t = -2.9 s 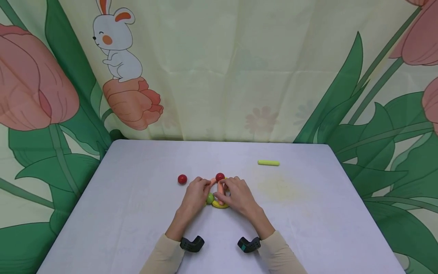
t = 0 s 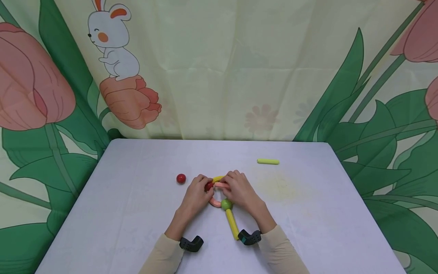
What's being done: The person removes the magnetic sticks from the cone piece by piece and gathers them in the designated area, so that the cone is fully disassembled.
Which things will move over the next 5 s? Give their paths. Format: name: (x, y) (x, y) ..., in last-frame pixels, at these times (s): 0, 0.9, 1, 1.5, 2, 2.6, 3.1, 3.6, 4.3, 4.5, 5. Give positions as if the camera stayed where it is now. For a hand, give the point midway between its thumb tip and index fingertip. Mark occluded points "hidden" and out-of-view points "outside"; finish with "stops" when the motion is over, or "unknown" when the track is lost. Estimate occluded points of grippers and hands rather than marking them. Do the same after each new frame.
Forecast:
straight pink magnetic stick: (224, 186) (245, 172) (248, 171) (256, 173) (258, 173) (262, 171) (265, 167) stops
right hand: (223, 187) (245, 175) (248, 174) (255, 175) (258, 175) (264, 172) (267, 168) (267, 166) (263, 169) (259, 171) (251, 177)

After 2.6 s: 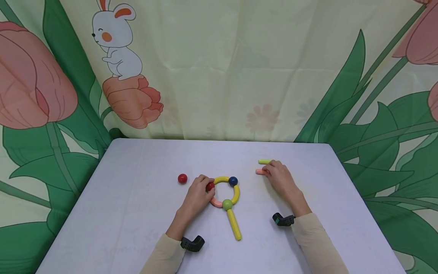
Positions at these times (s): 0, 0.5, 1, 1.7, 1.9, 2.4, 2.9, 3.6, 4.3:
right hand: (265, 172) (268, 169) (269, 167) (265, 169) (261, 171) (253, 178) (245, 184) (233, 194) (231, 207)

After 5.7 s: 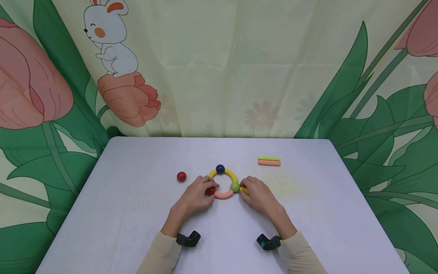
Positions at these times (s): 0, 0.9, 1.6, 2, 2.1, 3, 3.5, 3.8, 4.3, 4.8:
straight yellow magnetic stick: (248, 192) (250, 191) (254, 192) (258, 185) (259, 183) (265, 172) (265, 170) (266, 170) (268, 167) (269, 166)
right hand: (243, 190) (245, 189) (252, 191) (257, 186) (258, 184) (265, 174) (266, 172) (266, 171) (269, 169) (270, 167)

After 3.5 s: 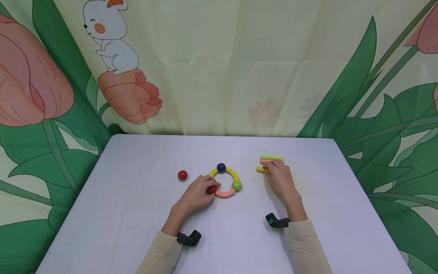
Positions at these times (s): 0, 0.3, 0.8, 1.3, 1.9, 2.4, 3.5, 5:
right hand: (268, 172) (268, 170) (271, 168) (272, 167) (273, 165) (264, 166) (242, 179) (239, 178)

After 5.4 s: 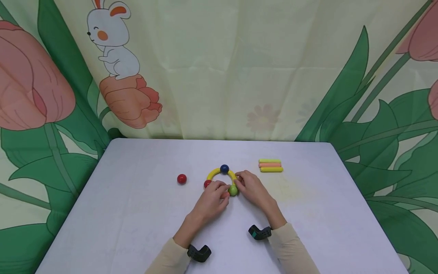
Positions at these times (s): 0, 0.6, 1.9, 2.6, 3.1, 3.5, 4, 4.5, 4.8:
magnetic ring of curved sticks and balls: (222, 183) (221, 182) (217, 176) (216, 172) (215, 172) (212, 175) (210, 183) stops
curved yellow magnetic stick: (233, 177) (233, 177) (236, 179) (240, 177) (243, 177) (243, 179) (241, 183) stops
left hand: (232, 193) (236, 193) (226, 191) (215, 192) (203, 191) (194, 193) (188, 200) (191, 195) (207, 187)
right hand: (237, 179) (236, 179) (240, 181) (243, 180) (245, 180) (246, 182) (244, 186) (242, 186) (236, 185)

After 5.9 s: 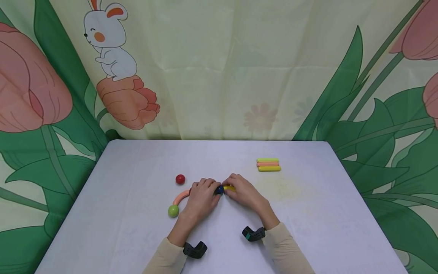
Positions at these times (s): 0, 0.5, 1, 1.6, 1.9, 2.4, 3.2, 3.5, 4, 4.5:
curved yellow magnetic stick: (231, 189) (231, 189) (233, 186) (236, 186) (241, 182) (254, 178) (272, 179) (277, 179) (281, 178) (281, 178)
right hand: (226, 190) (226, 189) (229, 188) (236, 188) (242, 184) (255, 178) (274, 177) (280, 177) (285, 176) (285, 174)

